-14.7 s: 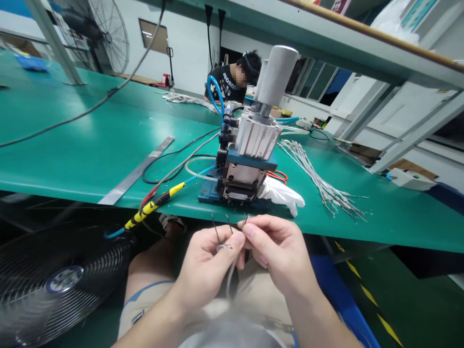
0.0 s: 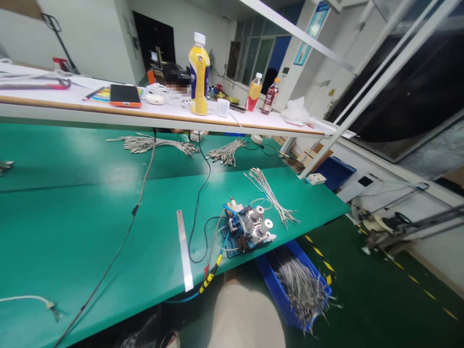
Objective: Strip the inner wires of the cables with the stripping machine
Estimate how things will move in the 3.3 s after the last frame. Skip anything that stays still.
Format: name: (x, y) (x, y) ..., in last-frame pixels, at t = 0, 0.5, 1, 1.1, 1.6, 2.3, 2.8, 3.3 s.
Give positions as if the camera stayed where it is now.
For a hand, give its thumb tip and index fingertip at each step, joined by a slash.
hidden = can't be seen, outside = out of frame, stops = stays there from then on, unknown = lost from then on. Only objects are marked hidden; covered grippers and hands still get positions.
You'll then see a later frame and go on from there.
yellow C-clamp: hidden (228, 281) (225, 290) (222, 285) (221, 284) (222, 285) (227, 294) (230, 271)
right hand: (232, 301)/(232, 296) (250, 274)/(251, 276) (255, 299)/(254, 301) (254, 299)/(254, 301) (251, 298)/(251, 300) (251, 300)/(251, 301) (279, 253)/(277, 251) (269, 237)/(264, 219)

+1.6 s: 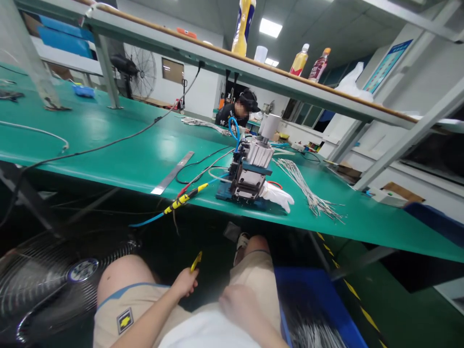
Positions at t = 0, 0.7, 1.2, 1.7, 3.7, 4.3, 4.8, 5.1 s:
yellow C-clamp: (196, 261) (196, 260) (187, 229) (196, 168) (228, 145) (229, 144) (226, 150) (216, 242)
left hand: (202, 271)/(199, 277) (202, 265)/(197, 281) (206, 230)/(204, 240) (215, 173)/(217, 182) (252, 167)/(235, 167) (253, 167)/(237, 166) (247, 170)/(238, 168) (220, 239)/(217, 245)
right hand: (223, 299)/(223, 303) (221, 297)/(222, 301) (285, 212)/(282, 211) (273, 177)/(273, 163) (252, 145)/(267, 127) (258, 142)/(259, 130) (260, 148)/(272, 132) (241, 246)/(241, 236)

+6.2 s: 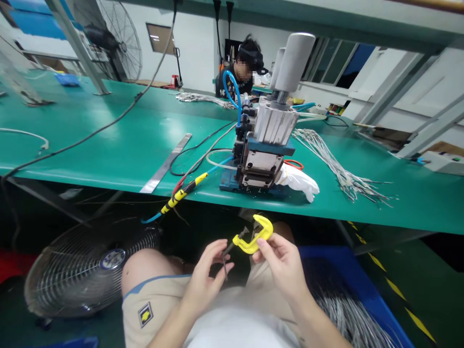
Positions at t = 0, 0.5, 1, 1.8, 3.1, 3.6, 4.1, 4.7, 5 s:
left hand: (229, 257)/(225, 247) (226, 256)/(224, 256) (239, 261)/(244, 268) (229, 268)/(235, 253) (234, 275)/(245, 259) (231, 275)/(242, 267) (233, 268)/(235, 244) (231, 255)/(229, 242) (233, 268)/(242, 262)

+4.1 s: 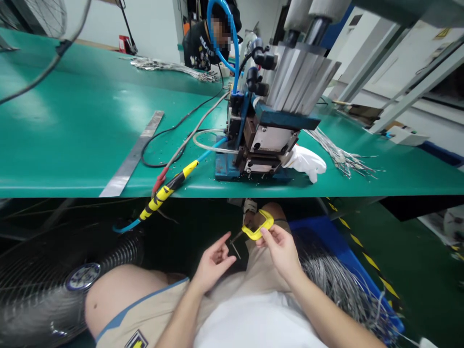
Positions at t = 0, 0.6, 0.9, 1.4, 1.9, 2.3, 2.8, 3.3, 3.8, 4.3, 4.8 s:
yellow C-clamp: (259, 228) (256, 232) (258, 229) (253, 232) (253, 227) (256, 227) (256, 230) (260, 226) (235, 222) (229, 213) (231, 182)
left hand: (238, 261)/(235, 235) (232, 247)/(227, 234) (239, 261)/(245, 253) (235, 257)/(237, 243) (229, 252)/(234, 248) (237, 260)/(241, 248) (234, 255)/(237, 244) (236, 260)/(239, 250) (221, 231)/(222, 233) (233, 213)/(229, 227) (226, 193)/(228, 201)
right hand: (261, 227)/(260, 232) (258, 230)/(257, 235) (259, 228)/(258, 233) (256, 228)/(254, 234) (256, 225)/(255, 232) (259, 225)/(256, 231) (258, 228)/(257, 235) (260, 226)/(258, 231) (237, 230)/(236, 237) (227, 227)/(226, 235) (218, 191)/(228, 200)

